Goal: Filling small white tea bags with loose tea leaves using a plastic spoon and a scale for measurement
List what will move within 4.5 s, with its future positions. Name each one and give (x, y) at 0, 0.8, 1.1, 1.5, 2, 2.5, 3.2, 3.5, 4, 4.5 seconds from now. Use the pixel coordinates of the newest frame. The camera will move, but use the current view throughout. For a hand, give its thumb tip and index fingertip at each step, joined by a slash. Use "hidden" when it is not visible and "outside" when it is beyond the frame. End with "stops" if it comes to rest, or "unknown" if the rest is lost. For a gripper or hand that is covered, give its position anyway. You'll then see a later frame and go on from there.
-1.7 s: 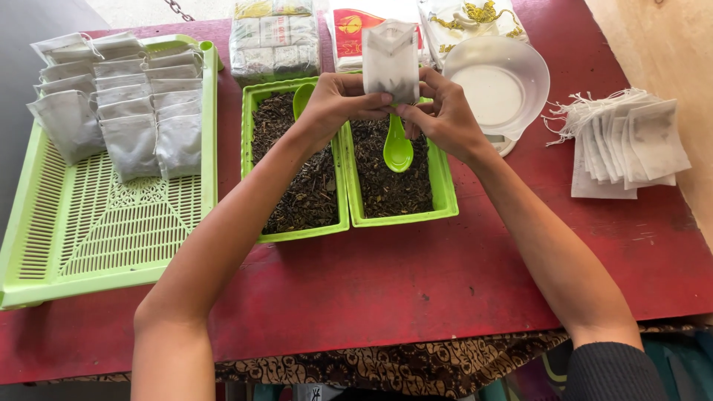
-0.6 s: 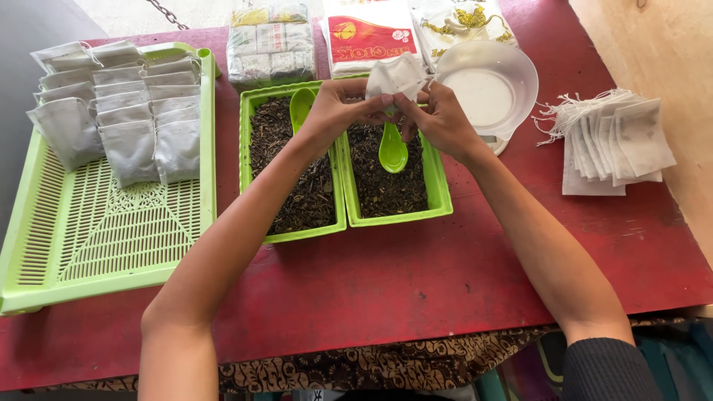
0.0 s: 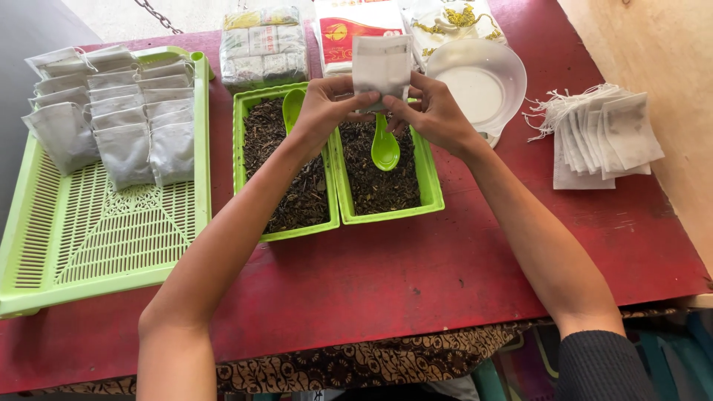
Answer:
white drawstring tea bag with tea leaves: (381, 71) (409, 58) (443, 42) (486, 62) (474, 84) stops
left hand: (377, 98)/(379, 85) (400, 76)/(398, 68) (426, 55)/(426, 52) (466, 69)/(459, 69) (460, 90)/(453, 91) (445, 81)/(445, 46) (438, 79)/(448, 57) (457, 77)/(466, 55) (484, 87)/(482, 78) (485, 84)/(482, 68)
right hand: (384, 103)/(378, 82) (410, 69)/(410, 54) (453, 44)/(459, 49) (500, 66)/(503, 58) (488, 78)/(496, 83) (504, 74)/(506, 66) (508, 74)/(513, 66) (551, 41)/(540, 21) (493, 133)/(560, 64) (484, 138)/(551, 64)

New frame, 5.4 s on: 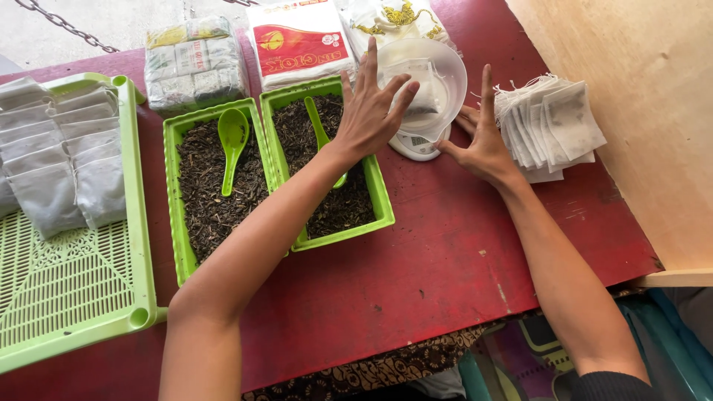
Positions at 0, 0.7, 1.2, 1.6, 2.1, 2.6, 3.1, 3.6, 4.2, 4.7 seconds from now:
left hand: (416, 90)/(417, 79) (406, 81)/(400, 43) (409, 92)/(400, 50) (405, 91)/(394, 54) (406, 92)/(399, 67) (401, 104)/(402, 98) (407, 110)/(403, 99) (413, 110)/(409, 104) (412, 116)/(412, 116) (410, 116)/(403, 98)
right hand: (432, 141)/(491, 67) (464, 129)/(483, 68) (454, 134)/(473, 68) (452, 138)/(465, 73) (468, 137)/(457, 78) (475, 137)/(459, 80) (474, 137)/(454, 82) (472, 136)/(453, 85) (465, 129)/(450, 89) (459, 117)/(450, 91)

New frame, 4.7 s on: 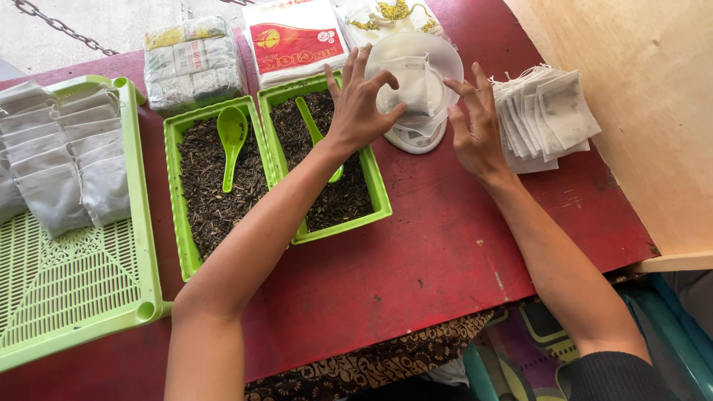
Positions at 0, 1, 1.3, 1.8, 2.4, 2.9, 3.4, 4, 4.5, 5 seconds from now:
left hand: (405, 108)/(397, 90) (404, 92)/(400, 75) (403, 86)/(399, 78) (419, 100)/(413, 110) (416, 95)/(404, 119) (406, 95)/(403, 95) (400, 100)/(399, 91) stops
right hand: (453, 107)/(443, 82) (455, 99)/(449, 71) (455, 100)/(449, 69) (460, 76)/(454, 63) (421, 69)/(423, 67) (438, 66)/(445, 62) (418, 96)/(421, 77) (418, 88)/(424, 67) (408, 99)/(412, 82) (422, 83)/(418, 68)

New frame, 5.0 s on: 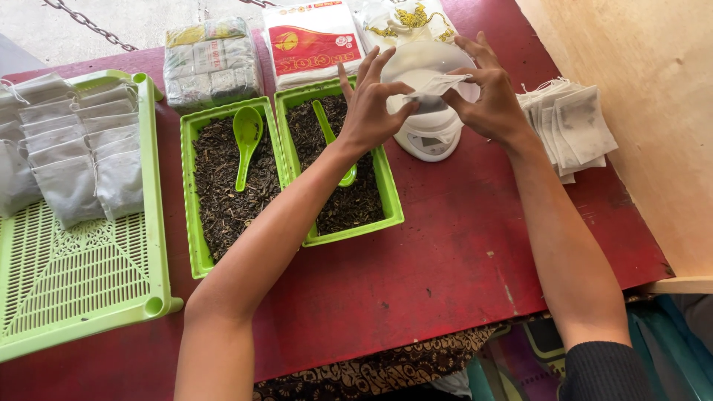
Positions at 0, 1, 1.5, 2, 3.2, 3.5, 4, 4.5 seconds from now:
white drawstring tea bag with tea leaves: (432, 91) (434, 100) (437, 77) (433, 87) (423, 88) stops
left hand: (418, 107)/(416, 96) (414, 92)/(424, 82) (422, 87)/(418, 82) (421, 88)/(413, 95) (427, 97)/(421, 100) (429, 100)/(423, 101) (429, 100)/(422, 105) (430, 100)/(424, 106)
right hand: (440, 92)/(437, 77) (441, 102)/(440, 82) (437, 85)/(437, 79) (444, 81)/(459, 90) (449, 89)/(445, 95) (444, 88)/(440, 87) stops

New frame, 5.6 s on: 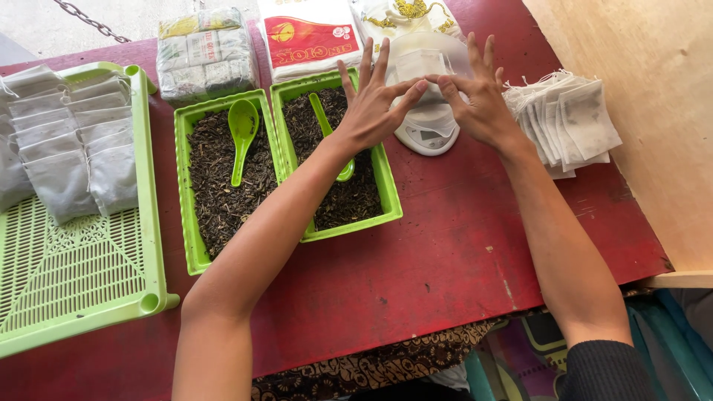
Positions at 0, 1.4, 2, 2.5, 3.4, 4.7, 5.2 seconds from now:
white drawstring tea bag with tea leaves: (422, 78) (422, 78) (422, 78) (422, 78) (425, 76) (435, 85) (438, 74)
left hand: (426, 88)/(430, 77) (419, 82)/(419, 95) (419, 81)/(421, 92) (414, 74)/(416, 79) (429, 99)/(419, 105) (414, 82)/(418, 77) (427, 80)/(426, 71)
right hand: (438, 82)/(425, 73) (445, 74)/(440, 75) (443, 77)/(441, 78) (447, 82)/(446, 65) (438, 95)/(445, 75) (436, 102)/(436, 82) (442, 86)/(443, 77)

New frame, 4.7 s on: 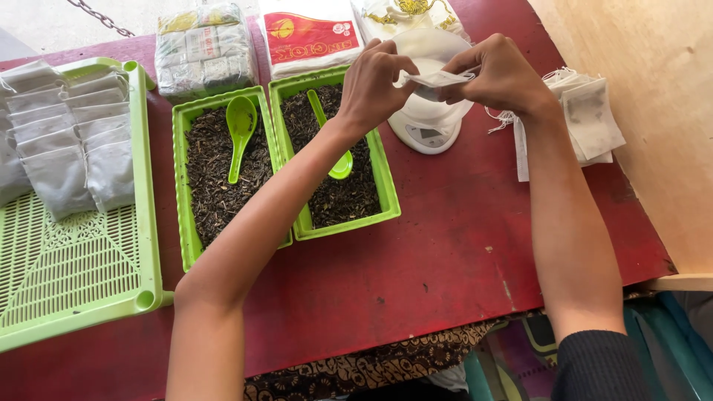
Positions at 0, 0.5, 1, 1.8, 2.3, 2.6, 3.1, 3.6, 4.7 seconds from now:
white drawstring tea bag with tea leaves: (433, 84) (436, 73) (432, 72) (427, 71) (428, 65) (427, 69) (431, 80) stops
left hand: (414, 80)/(418, 75) (427, 78)/(426, 69) (427, 83)/(415, 81) (420, 94)/(409, 88) (420, 79)/(413, 78) (429, 80)/(417, 81) (427, 91)/(419, 81) (432, 89)/(421, 85) (429, 90)/(409, 88)
right hand: (435, 101)/(436, 80) (442, 84)/(442, 75) (446, 94)/(444, 84) (436, 87)/(449, 82) (441, 74)/(444, 72) (425, 95)/(439, 71) (433, 89)/(440, 78) (434, 90)/(466, 91) (424, 102)/(429, 65)

